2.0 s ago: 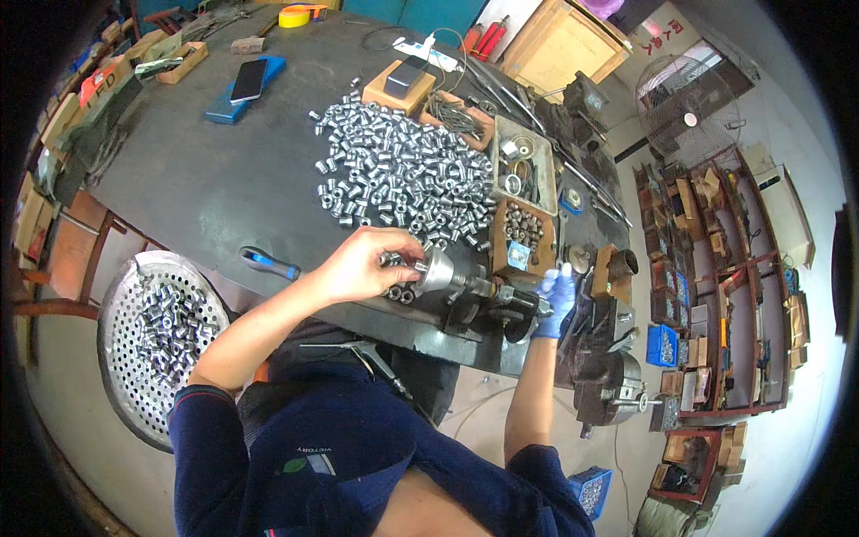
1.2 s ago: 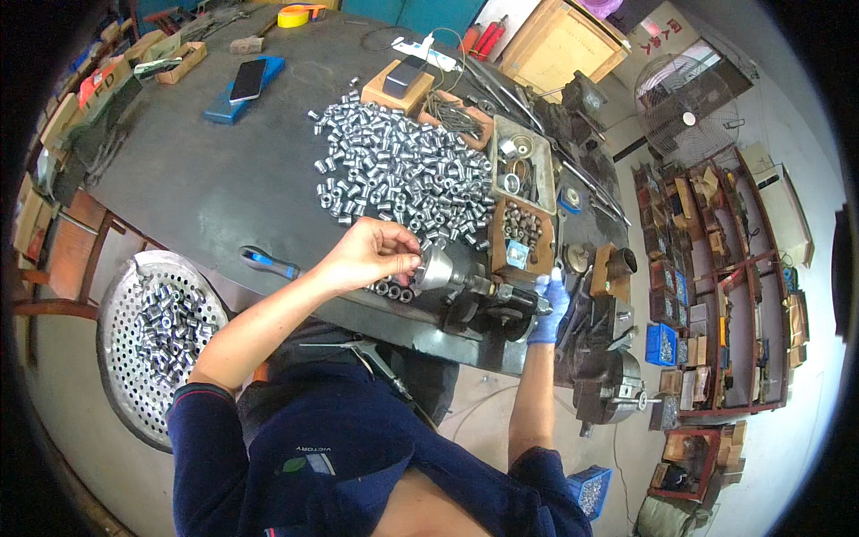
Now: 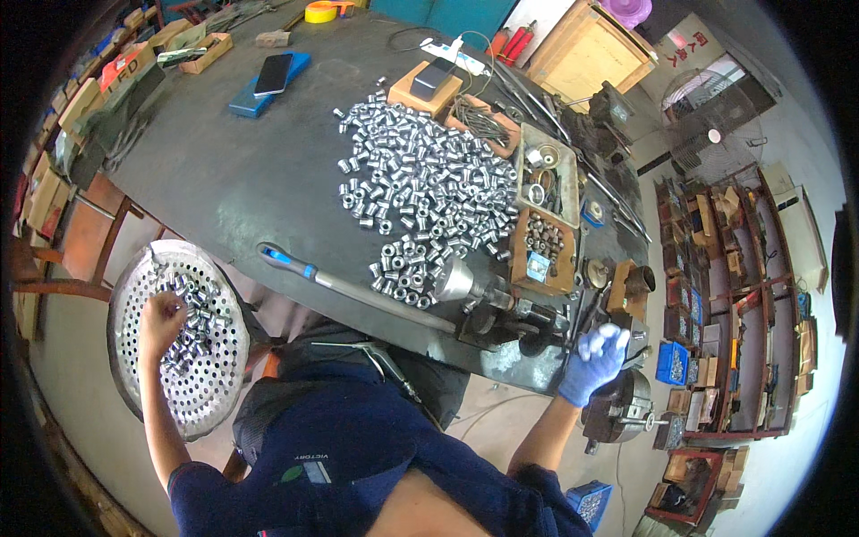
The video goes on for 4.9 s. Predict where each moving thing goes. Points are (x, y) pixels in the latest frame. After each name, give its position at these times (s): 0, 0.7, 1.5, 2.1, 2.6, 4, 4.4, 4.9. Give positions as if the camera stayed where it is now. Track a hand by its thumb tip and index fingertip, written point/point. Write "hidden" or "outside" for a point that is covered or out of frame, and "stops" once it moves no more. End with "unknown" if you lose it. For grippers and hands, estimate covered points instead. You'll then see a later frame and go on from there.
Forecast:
metal hand crank of the bench spindle: (574, 338) (562, 327) (565, 337) (565, 319) (564, 317) (568, 340) (562, 315) (565, 325)
small silver metal fitting: hidden (372, 221) (442, 274) (448, 273) (443, 276) (186, 294) hidden hidden
small silver metal fitting: hidden hidden hidden hidden hidden hidden (350, 196) (375, 228)
left hand: (183, 313)/(180, 307) (369, 235)/(365, 222) (441, 281)/(449, 267) (442, 283)/(451, 267) (444, 273)/(446, 269) (195, 296)/(184, 300) (350, 203)/(348, 193) (369, 236)/(374, 230)
right hand: (630, 338)/(608, 334) (572, 327)/(562, 330) (590, 347)/(570, 350) (585, 292)/(576, 291) (577, 289)/(566, 290) (590, 350)/(570, 349) (570, 300)/(561, 301) (572, 321)/(563, 307)

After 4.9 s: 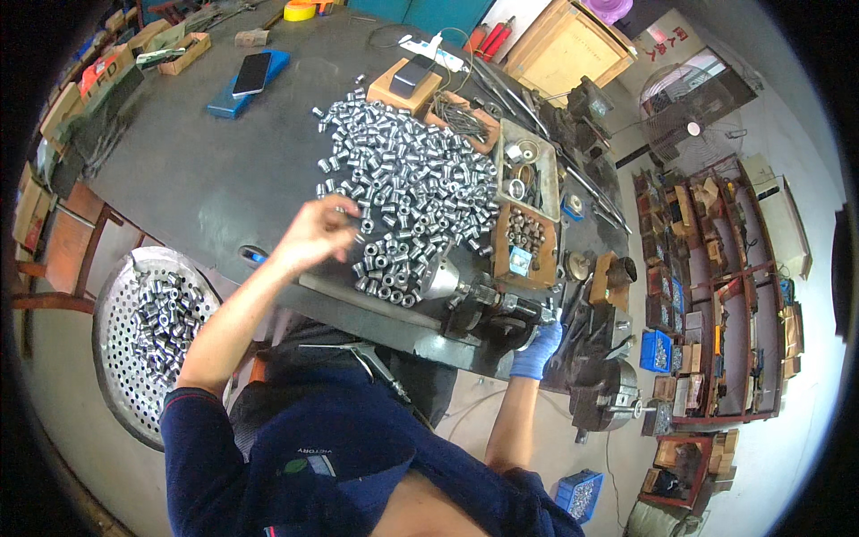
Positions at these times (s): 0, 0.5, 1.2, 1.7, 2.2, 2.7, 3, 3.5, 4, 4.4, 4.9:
metal hand crank of the bench spindle: (548, 317) (549, 319) (549, 324) (548, 328) (558, 316) (545, 316) (544, 311) (555, 338) (553, 308) (549, 331) (543, 311)
small silver metal fitting: (356, 228) (426, 271) (426, 271) (425, 274) (421, 270) (425, 270) (424, 271) (420, 274) (343, 264) (160, 301) hidden
left hand: (350, 237)/(355, 230) (419, 268)/(426, 262) (422, 266)/(427, 270) (419, 269)/(423, 271) (417, 277)/(424, 265) (421, 278)/(427, 263) (424, 270)/(426, 270) (420, 265)/(414, 278) (339, 256)/(342, 255) (161, 312)/(156, 299) (317, 197)/(316, 187)
right hand: (555, 313)/(545, 299) (561, 325)/(547, 318) (566, 332)/(551, 332) (568, 334)/(549, 337) (613, 289)/(593, 294) (552, 310)/(543, 309) (553, 289)/(545, 293) (605, 340)/(577, 346) (599, 280)/(584, 281) (575, 345)/(558, 345) (547, 317)/(541, 304)

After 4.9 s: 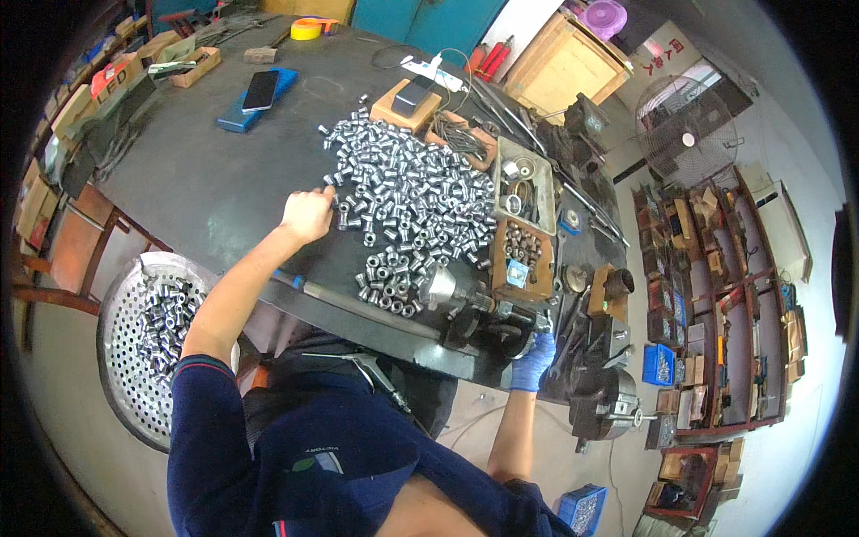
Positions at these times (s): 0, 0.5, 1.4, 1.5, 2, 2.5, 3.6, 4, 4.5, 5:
metal hand crank of the bench spindle: (542, 325) (545, 325) (550, 320) (545, 319) (545, 323) (545, 344) (547, 322) (542, 329) (544, 327) (543, 336)
small silver metal fitting: (330, 199) (426, 279) (427, 280) (427, 281) (430, 279) (421, 283) hidden hidden hidden hidden
small silver metal fitting: (331, 203) (331, 203) (331, 203) (331, 203) (331, 203) (331, 203) (331, 203) (331, 208) (412, 280) (425, 282)
left hand: (325, 211)/(324, 202) (417, 282)/(426, 272) (421, 292)/(431, 273) (421, 291)/(431, 272) (425, 289)/(431, 277) (416, 283)/(419, 273) (307, 205)/(299, 204) (330, 218)/(324, 212) (408, 288)/(415, 275) (420, 281)/(425, 271)
right hand: (546, 330)/(540, 318) (554, 328)/(543, 323) (591, 289)/(573, 293) (573, 294)/(553, 296) (561, 291)/(550, 296) (575, 350)/(555, 353) (550, 310)/(540, 308) (551, 324)/(541, 323) (552, 328)/(542, 326) (558, 341)/(545, 343)

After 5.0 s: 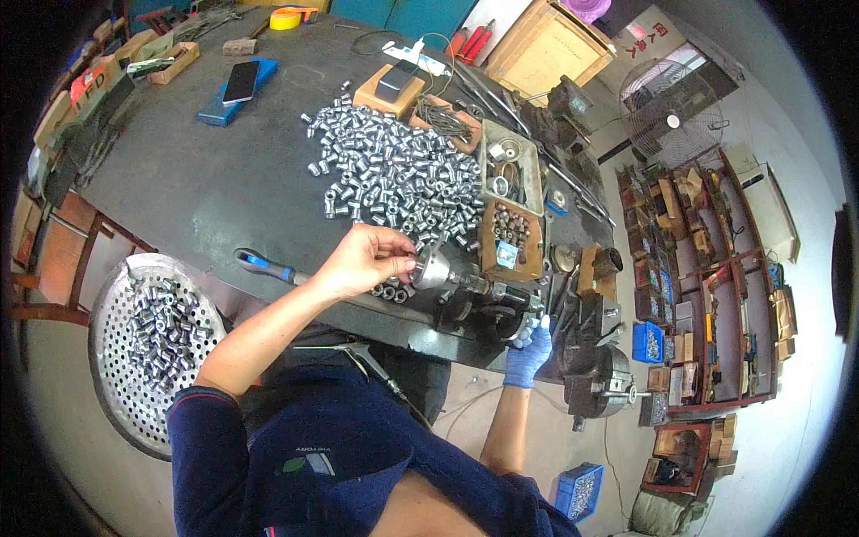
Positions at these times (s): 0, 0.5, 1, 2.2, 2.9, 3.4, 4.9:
metal hand crank of the bench spindle: (534, 315) (548, 308) (535, 309) (533, 301) (534, 316) (555, 313) (539, 314)
small silver metal fitting: (417, 266) (419, 263) (420, 264) (419, 267) (256, 273) (136, 359) hidden
left hand: (411, 266)/(415, 256) (411, 273)/(417, 258) (412, 274)/(418, 258) (414, 252)/(410, 268) (247, 272)/(247, 274) (136, 366)/(132, 362) (412, 265)/(419, 256)
right hand: (549, 320)/(536, 322) (602, 282)/(581, 288) (539, 305)/(531, 298) (551, 272)/(541, 278) (548, 308)/(532, 309) (606, 305)/(586, 307) (558, 323)/(539, 325)

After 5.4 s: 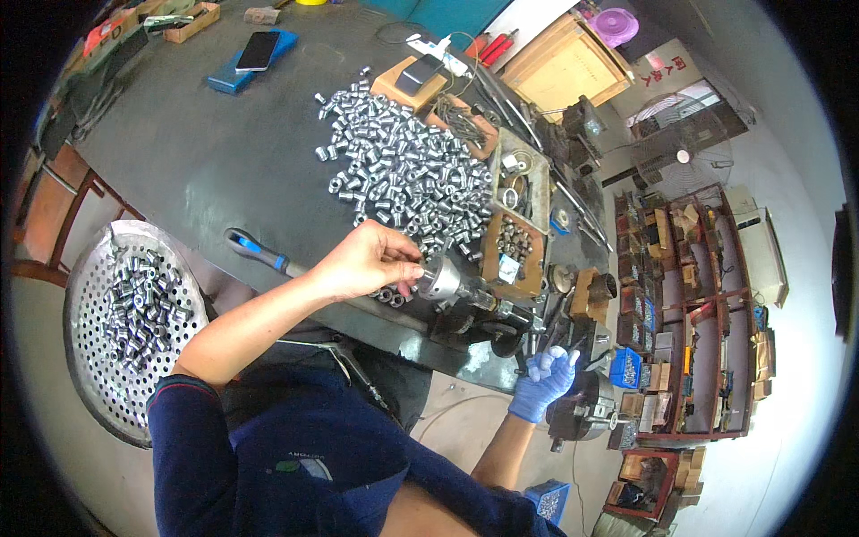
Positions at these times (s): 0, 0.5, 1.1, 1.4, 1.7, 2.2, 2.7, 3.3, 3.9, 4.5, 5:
metal hand crank of the bench spindle: (541, 344) (543, 341) (542, 341) (544, 341) (541, 319) (535, 341) (535, 319) (532, 331) (543, 349) (533, 334) (534, 336)
small silver metal fitting: (427, 273) (427, 274) (423, 274) (421, 270) (422, 271) (425, 272) (424, 270) (423, 273) (132, 306) hidden hidden
left hand: (420, 273)/(423, 268) (421, 265)/(425, 266) (418, 267)/(423, 268) (416, 275)/(426, 268) (414, 280)/(428, 265) (419, 282)/(429, 264) (433, 252)/(412, 281) (427, 260)/(408, 280) (138, 301)/(130, 296) (347, 261)/(342, 254) (347, 254)/(341, 248)
right hand: (581, 357)/(557, 351) (591, 349)/(567, 346) (586, 350)/(561, 348) (596, 341)/(572, 341) (586, 291)/(567, 294) (562, 350)/(539, 350) (564, 290)/(550, 293) (549, 330)/(533, 327) (591, 360)/(571, 355) (545, 331)/(530, 328) (544, 332)/(529, 325)

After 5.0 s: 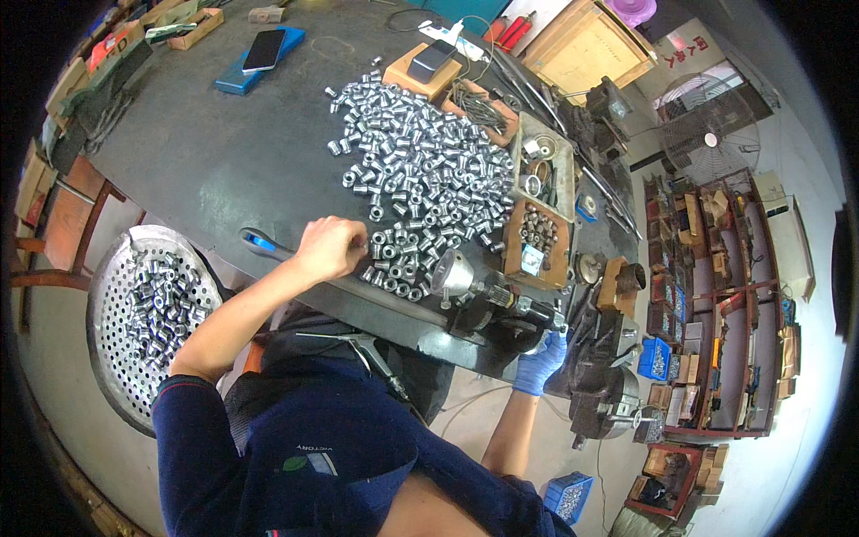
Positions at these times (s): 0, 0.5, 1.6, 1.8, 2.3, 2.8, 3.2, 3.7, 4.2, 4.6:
small silver metal fitting: (362, 246) (411, 259) (440, 267) (438, 269) (434, 270) (438, 270) (260, 260) hidden hidden hidden
small silver metal fitting: hidden hidden hidden hidden hidden hidden hidden hidden (391, 235) (438, 266)
left hand: (362, 250)/(356, 243) (405, 267)/(415, 248) (432, 279)/(443, 260) (430, 281)/(440, 262) (437, 261)/(430, 272) (443, 259)/(440, 262) (259, 254)/(259, 257) (312, 234)/(299, 219) (390, 243)/(393, 230) (430, 269)/(440, 259)
right hand: (567, 326)/(552, 319) (564, 331)/(554, 315) (594, 288)/(573, 289) (569, 297)/(551, 299) (627, 314)/(606, 309) (572, 297)/(560, 296) (621, 349)/(598, 345) (564, 309)/(552, 298) (567, 330)/(554, 330) (570, 332)/(555, 331)

